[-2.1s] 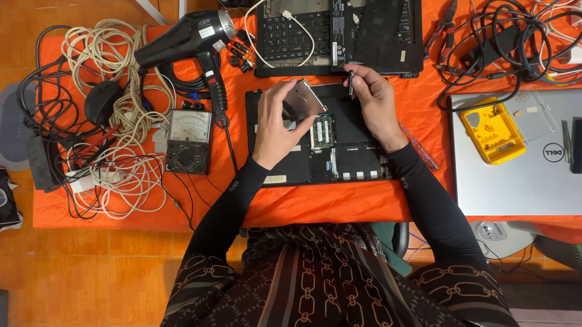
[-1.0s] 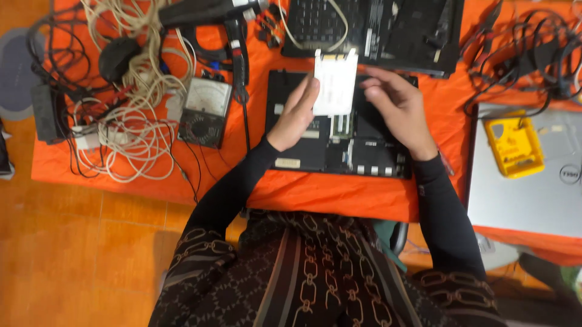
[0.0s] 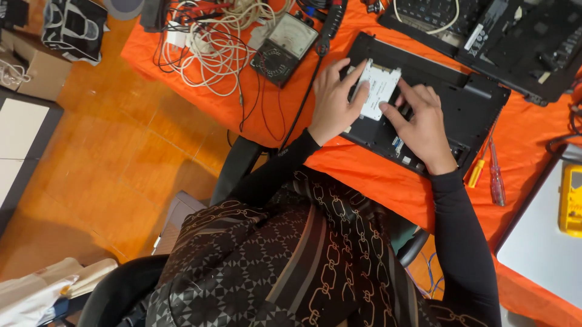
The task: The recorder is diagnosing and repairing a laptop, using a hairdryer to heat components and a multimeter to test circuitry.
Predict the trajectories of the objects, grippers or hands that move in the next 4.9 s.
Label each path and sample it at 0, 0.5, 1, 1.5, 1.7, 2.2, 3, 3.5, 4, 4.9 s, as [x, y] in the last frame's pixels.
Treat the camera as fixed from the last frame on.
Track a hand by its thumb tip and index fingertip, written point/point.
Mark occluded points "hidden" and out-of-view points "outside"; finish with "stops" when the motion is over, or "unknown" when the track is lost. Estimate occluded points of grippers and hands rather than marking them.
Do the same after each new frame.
silver 2.5-inch drive with white label: [376, 91] [372, 99] [380, 104] stops
red multimeter probe: [209, 15] [209, 15] [218, 6] [305, 26] [378, 42] [449, 114] [468, 94] [440, 87] [439, 92] [421, 85]
black multimeter probe: hidden hidden outside [269, 29] [302, 46] [429, 109] [395, 29] [388, 52] [396, 82] [403, 101]
left hand: [365, 86]/[364, 63] [298, 35]/[279, 15] [213, 14]/[205, 9] [222, 0]/[221, 6] [339, 44]/[354, 38] [424, 132]/[455, 109] [399, 32]/[406, 23] [392, 45]/[392, 49] [398, 99]/[397, 98] [396, 101]/[405, 97]
right hand: [382, 107]/[396, 78] [386, 107]/[393, 89] [388, 108]/[390, 96] [399, 101]/[403, 83] [408, 98]/[428, 72] [426, 107]/[432, 94] [451, 93]/[458, 82] [426, 95]/[420, 87] [423, 98]/[418, 91] [397, 106]/[411, 87]

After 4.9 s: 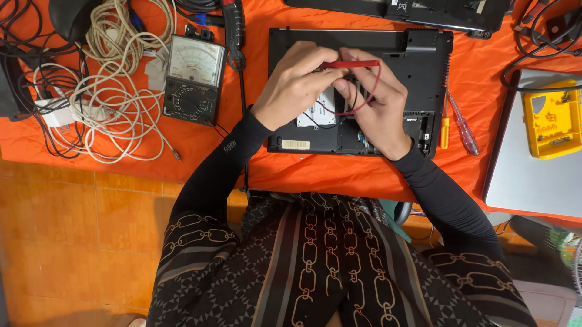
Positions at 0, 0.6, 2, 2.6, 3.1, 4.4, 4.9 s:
red multimeter probe: [350, 64] [274, 27] [296, 36] [301, 36] stops
black multimeter probe: [338, 76] [380, 60] [354, 78] stops
left hand: [331, 77]/[339, 71] [295, 38]/[291, 30] [306, 48]/[304, 49] [309, 51]/[305, 49] [312, 53]/[306, 47] [314, 55]/[304, 51] [313, 50]/[308, 47]
right hand: [335, 85]/[342, 58] [375, 66]/[375, 59] [337, 76]/[330, 76] [336, 77]/[329, 79] [335, 77]/[328, 79] [338, 78]/[332, 80] [340, 77]/[334, 76]

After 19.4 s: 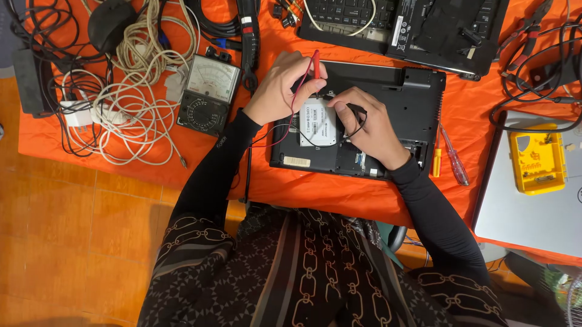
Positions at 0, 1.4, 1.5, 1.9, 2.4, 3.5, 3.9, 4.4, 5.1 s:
red multimeter probe: [316, 69] [315, 70] [314, 72] [319, 72] [319, 78] stops
left hand: [325, 84]/[319, 78] [321, 85]/[315, 82] [322, 88]/[315, 82] [326, 90]/[321, 81] [326, 95]/[323, 85] stops

